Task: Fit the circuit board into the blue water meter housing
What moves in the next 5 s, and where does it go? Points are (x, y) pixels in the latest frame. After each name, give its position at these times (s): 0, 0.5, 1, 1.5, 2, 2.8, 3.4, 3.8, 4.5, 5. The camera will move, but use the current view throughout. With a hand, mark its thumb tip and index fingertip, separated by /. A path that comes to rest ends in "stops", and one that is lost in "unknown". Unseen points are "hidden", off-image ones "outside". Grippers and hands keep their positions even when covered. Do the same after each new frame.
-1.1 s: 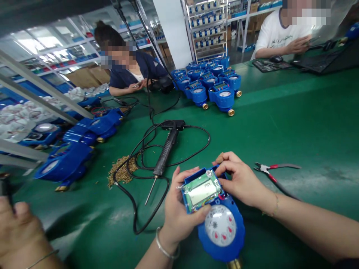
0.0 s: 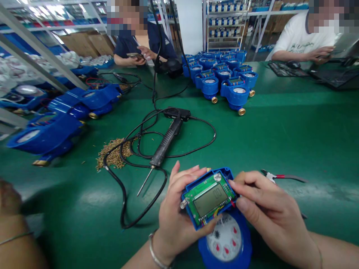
blue water meter housing: (220, 223) (218, 223) (217, 224) (218, 226) (218, 227) (216, 228) (213, 228) (213, 229) (219, 202) (219, 200)
green circuit board with LCD: (209, 200) (211, 201) (209, 201) (209, 202) (209, 204) (207, 203) (203, 201) (201, 200) (213, 195) (212, 189)
left hand: (221, 216)/(200, 180) (221, 220)/(205, 180) (222, 222)/(201, 179) (222, 222)/(201, 180) (221, 219)/(202, 181) (222, 223)/(198, 181) (219, 224)/(194, 179) (217, 226)/(194, 178) (221, 215)/(211, 173) (219, 209)/(207, 172)
right hand: (237, 204)/(223, 186) (236, 200)/(230, 193) (231, 195)/(231, 197) (240, 202)/(229, 194) (237, 200)/(227, 204) (238, 202)/(230, 200) (229, 206)/(224, 200) (229, 203)/(220, 202) (237, 200)/(234, 199) (239, 193)/(236, 194)

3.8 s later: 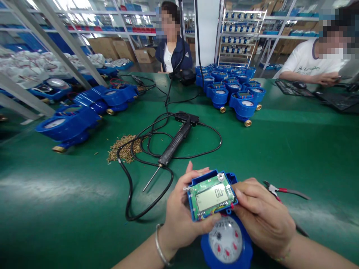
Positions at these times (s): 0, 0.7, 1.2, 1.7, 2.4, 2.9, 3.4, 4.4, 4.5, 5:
blue water meter housing: (220, 223) (226, 201) (225, 200) (223, 197) (226, 219) (224, 222) (224, 221) (225, 221) stops
green circuit board with LCD: (210, 196) (220, 194) (220, 189) stops
left hand: (224, 222)/(205, 176) (226, 215)/(220, 174) (225, 209)/(216, 173) (223, 202)/(214, 171) (226, 199)/(221, 172) (224, 201)/(217, 177) (222, 201)/(215, 174) (225, 203)/(217, 175) stops
right hand: (236, 202)/(230, 198) (242, 203)/(240, 200) (244, 196)/(242, 196) (241, 193)/(236, 196) (238, 207)/(233, 194) (233, 204)/(234, 194) (229, 201)/(239, 190) (246, 189)/(244, 196) (245, 188)/(243, 194) (241, 190)/(242, 191)

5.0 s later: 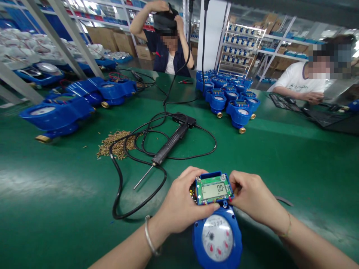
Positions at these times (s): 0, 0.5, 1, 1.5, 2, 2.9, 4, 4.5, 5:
blue water meter housing: (217, 220) (216, 219) (216, 219) (218, 219) (217, 213) (216, 212) (218, 201) (221, 215) (220, 224)
green circuit board with LCD: (214, 189) (212, 188) (212, 189) (214, 191) (214, 191) (214, 192) (218, 201) (222, 203) (223, 204)
left hand: (216, 206)/(211, 178) (216, 204)/(209, 177) (215, 204)/(209, 177) (218, 206)/(213, 178) (218, 204)/(212, 177) (216, 204)/(212, 178) (219, 221)/(214, 185) (223, 225)/(218, 189) (225, 229)/(219, 189)
right hand: (233, 194)/(234, 194) (234, 209)/(231, 191) (226, 201)/(228, 192) (230, 200)/(230, 209) (240, 202)/(232, 194) (232, 192)/(236, 198) (235, 199)/(224, 181) (245, 201)/(229, 181) (258, 221)/(232, 176)

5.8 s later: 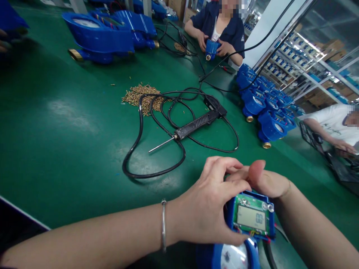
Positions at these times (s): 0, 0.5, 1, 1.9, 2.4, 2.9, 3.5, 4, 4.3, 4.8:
blue water meter housing: (242, 238) (243, 237) (245, 234) (242, 230) (241, 221) (240, 213) (246, 225) (251, 221) stops
green circuit board with LCD: (251, 217) (252, 215) (251, 213) (246, 207) (244, 209) (241, 212) (244, 199) (247, 200) stops
left hand: (250, 243)/(254, 198) (250, 242)/(255, 194) (252, 241)/(255, 194) (243, 228)/(246, 194) unknown
right hand: (258, 164)/(233, 208) (253, 164)/(237, 208) (251, 165)/(230, 194) (263, 235)/(254, 191) unknown

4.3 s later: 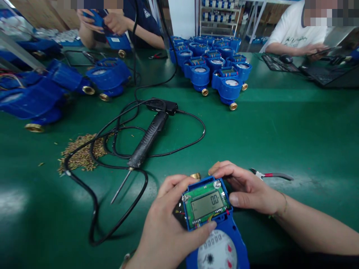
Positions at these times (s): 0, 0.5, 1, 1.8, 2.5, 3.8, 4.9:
blue water meter housing: (212, 228) (211, 231) (210, 237) (206, 240) (206, 243) (208, 210) (214, 231)
green circuit board with LCD: (206, 203) (207, 205) (209, 209) (210, 212) (211, 211) (216, 209) (212, 200)
left hand: (209, 220)/(201, 185) (212, 225)/(202, 188) (215, 235)/(207, 195) outside/(207, 191) (197, 238)/(203, 188) (194, 218)/(198, 185) (200, 201)/(199, 181)
right hand: (232, 208)/(215, 181) (237, 212)/(212, 180) (222, 241)/(206, 186) (225, 235)/(210, 188) (228, 233)/(211, 186) (238, 239)/(218, 186) (234, 205)/(211, 177)

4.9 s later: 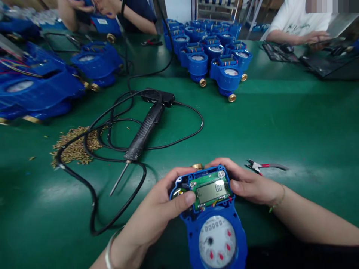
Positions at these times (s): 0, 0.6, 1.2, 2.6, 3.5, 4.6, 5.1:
blue water meter housing: (212, 219) (213, 222) (215, 219) (215, 225) (212, 231) (216, 223) (215, 226)
left hand: (198, 191)/(197, 173) (198, 192)/(198, 174) (198, 195)/(197, 174) (200, 198)/(198, 174) (201, 221)/(200, 176) (205, 210)/(194, 167) (207, 215)/(198, 176)
right hand: (231, 194)/(209, 168) (230, 205)/(215, 163) (229, 203)/(230, 166) (229, 200)/(216, 170) (225, 209)/(217, 174) (220, 214)/(213, 163) (215, 206)/(214, 164)

